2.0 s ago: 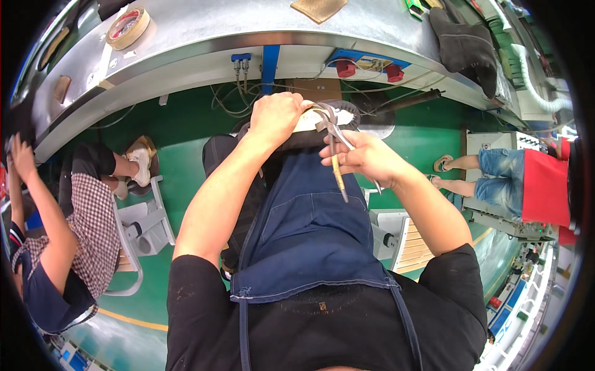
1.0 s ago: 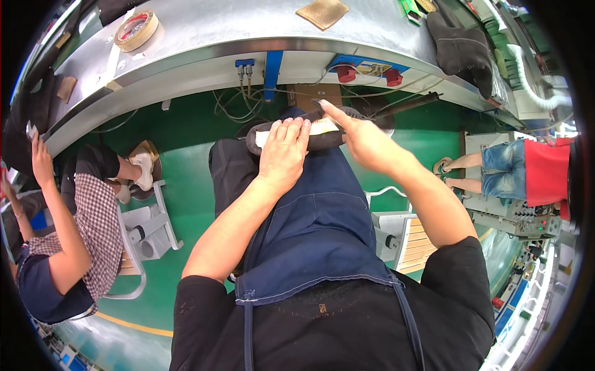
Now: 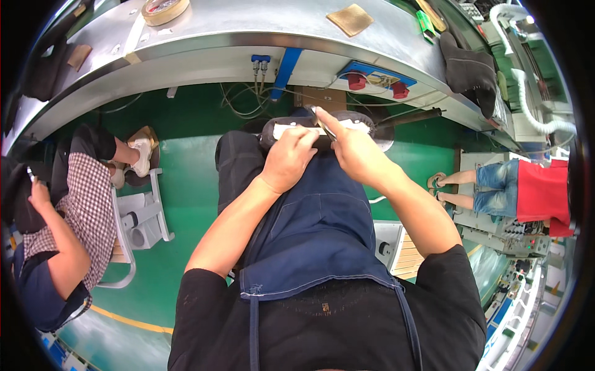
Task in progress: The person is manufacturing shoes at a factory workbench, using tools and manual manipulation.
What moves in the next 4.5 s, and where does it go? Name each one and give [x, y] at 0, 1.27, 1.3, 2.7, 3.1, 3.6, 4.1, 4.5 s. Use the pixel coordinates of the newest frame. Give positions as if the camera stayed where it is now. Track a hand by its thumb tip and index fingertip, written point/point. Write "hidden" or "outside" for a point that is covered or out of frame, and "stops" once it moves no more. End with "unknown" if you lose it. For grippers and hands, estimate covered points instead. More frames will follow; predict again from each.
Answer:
yellow-handled lasting pliers: [325, 128] [296, 123] [301, 115] [378, 46] stops
dark suede tall boot: [314, 133] [306, 131] [310, 131] [327, 122] [320, 120] [321, 122] [373, 37] [339, 21]
dark suede tall boot: [470, 71] [470, 71] [470, 71] [478, 56] outside outside stops
left hand: [314, 153]/[313, 132] [292, 153]/[271, 113] [291, 153]/[270, 112] [294, 151]/[299, 114] [297, 150]/[299, 116] [295, 152]/[301, 117] [303, 110]/[287, 25] [395, 101]/[318, 7]
right hand: [337, 144]/[318, 107] [310, 137]/[296, 99] [314, 134]/[305, 96] [480, 60]/[479, 58] outside [390, 19]/[380, 14] [331, 217]/[303, 208] [369, 163]/[330, 101]

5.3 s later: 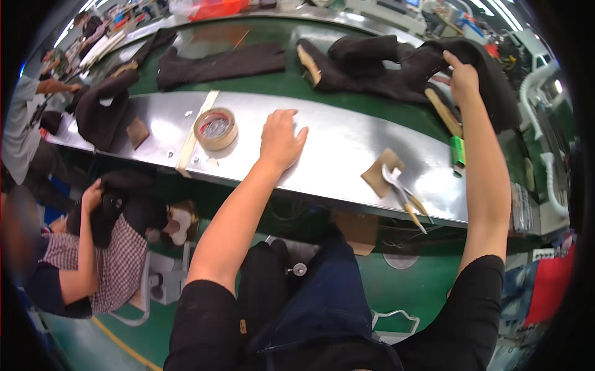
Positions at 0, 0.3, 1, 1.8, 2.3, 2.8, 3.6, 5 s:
dark suede tall boot: [470, 72] [424, 93] [430, 96] [430, 96] [430, 96] [430, 96] [412, 101] [332, 49]
dark suede tall boot: [358, 78] [358, 78] [341, 68] [373, 23] outside [337, 130] [343, 136] [343, 136]
left hand: [303, 129]/[294, 113] [306, 130]/[298, 115] [308, 134]/[302, 120] [310, 134]/[303, 119] [309, 131]/[301, 114] [282, 108]/[291, 100] [285, 110]/[288, 101] [287, 113]/[290, 102]
right hand: [442, 49]/[441, 57] [418, 86]/[421, 91] [347, 58]/[346, 68] [396, 27]/[390, 21] outside [324, 166]/[332, 151] [422, 96]/[422, 103] [338, 70]/[327, 61]

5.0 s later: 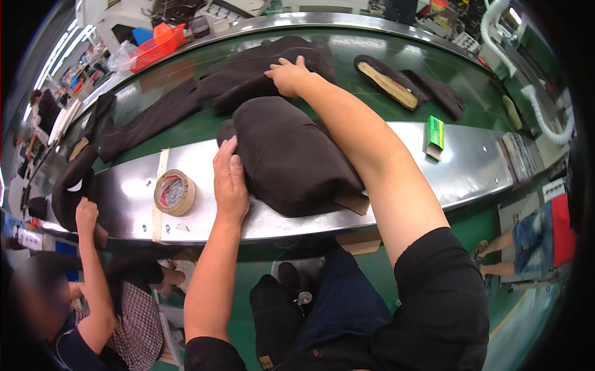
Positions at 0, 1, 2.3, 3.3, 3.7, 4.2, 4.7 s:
dark suede tall boot: [404, 85] [399, 74] [456, 326] [321, 343] [326, 345] [319, 359] [294, 354]
left hand: [233, 157]/[235, 140] [229, 158]/[231, 143] [374, 338]/[395, 315] [335, 370]/[309, 337] outside/[310, 338] [283, 358]/[315, 336] [297, 339]/[301, 328]
right hand: [281, 81]/[268, 75] [393, 72]/[396, 74] [475, 332]/[485, 299] outside/[335, 349] outside/[342, 346] outside [337, 361]/[332, 349]

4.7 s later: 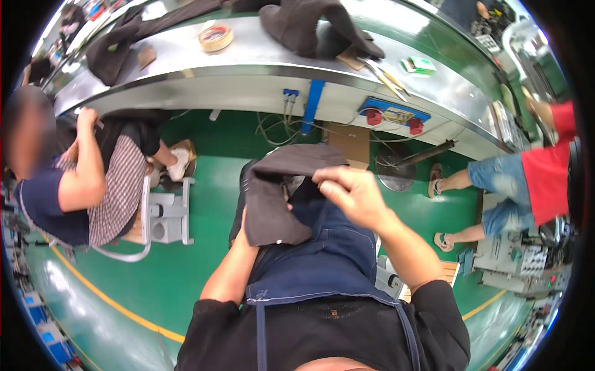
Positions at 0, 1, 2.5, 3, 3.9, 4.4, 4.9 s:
dark suede tall boot: [277, 195] [259, 191] [326, 168] [310, 198] [307, 195] [307, 190] [296, 176]
tan square pad: [351, 59] [351, 59] [346, 189] [324, 216] [317, 217] [319, 209] [308, 182]
left hand: [280, 197]/[285, 193] [248, 193]/[268, 184] [309, 141]/[323, 143] [294, 175]/[306, 180] [292, 180]/[306, 193] [295, 167]/[309, 178] [283, 154]/[302, 161]
right hand: [324, 187]/[320, 173] [386, 61]/[400, 65] [346, 151]/[334, 148] [322, 180]/[311, 182] [314, 181]/[303, 186] [315, 167]/[304, 172] [308, 143]/[294, 150]

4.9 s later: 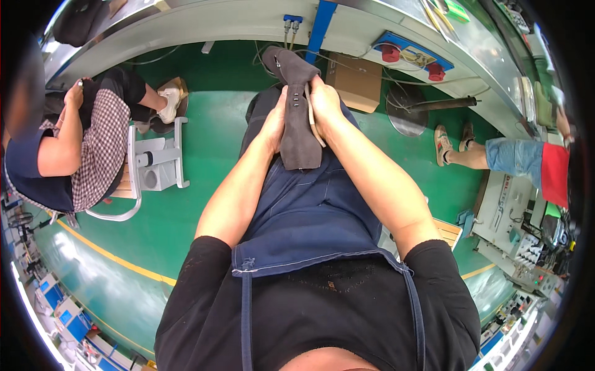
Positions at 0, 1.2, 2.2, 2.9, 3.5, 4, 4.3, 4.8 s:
dark suede tall boot: [298, 111] [293, 107] [287, 111] [287, 107] [282, 109] [294, 104] [298, 103] [301, 103]
tan square pad: [312, 119] [376, 1] outside stops
small metal tack: hidden hidden hidden hidden hidden [327, 32] [324, 91] [307, 104]
left hand: [283, 84]/[305, 93] [278, 86]/[301, 100] [276, 98]/[290, 99] [273, 92]/[286, 93] [271, 96]/[289, 103] [278, 87]/[301, 99] [281, 79]/[303, 92] [284, 82]/[304, 86]
right hand: [313, 72]/[297, 81] outside outside outside outside [334, 33]/[331, 31] [325, 90]/[323, 81] [307, 102]/[309, 101]

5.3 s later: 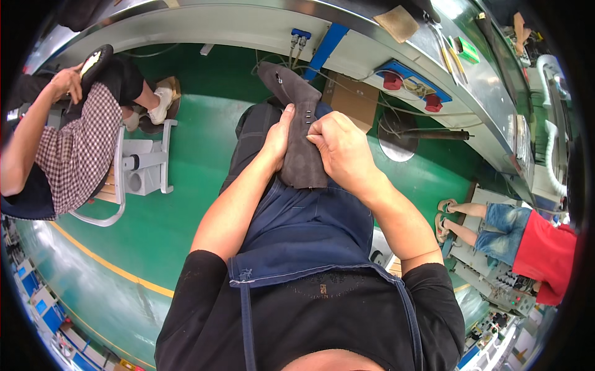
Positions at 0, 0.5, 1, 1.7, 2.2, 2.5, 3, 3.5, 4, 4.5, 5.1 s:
yellow-handled lasting pliers: [447, 52] [447, 52] [442, 42] [350, 126] [344, 107] [331, 112] [324, 119] [339, 122] [318, 122] [334, 148] [313, 141]
dark suede tall boot: [301, 130] [296, 130] [301, 128] [302, 130] [302, 129] [301, 130] [302, 131] [298, 120] [284, 148] [294, 144] [292, 146]
left hand: [287, 104]/[308, 116] [283, 101]/[304, 113] [285, 102]/[305, 115] [286, 101]/[306, 117] [288, 104]/[309, 118] [287, 105]/[306, 119] [286, 104]/[305, 119] [278, 87]/[301, 96] [248, 101]/[271, 89] [276, 92]/[308, 103] [270, 87]/[303, 104]
right hand: [311, 138]/[315, 134] [304, 137]/[308, 125] [438, 51]/[451, 45] [381, 155]/[359, 112] [362, 149]/[338, 108] [349, 153]/[323, 114] [341, 162]/[315, 126] [304, 171]/[326, 125] [303, 148]/[313, 131] [331, 174]/[328, 157] [308, 159]/[317, 152]

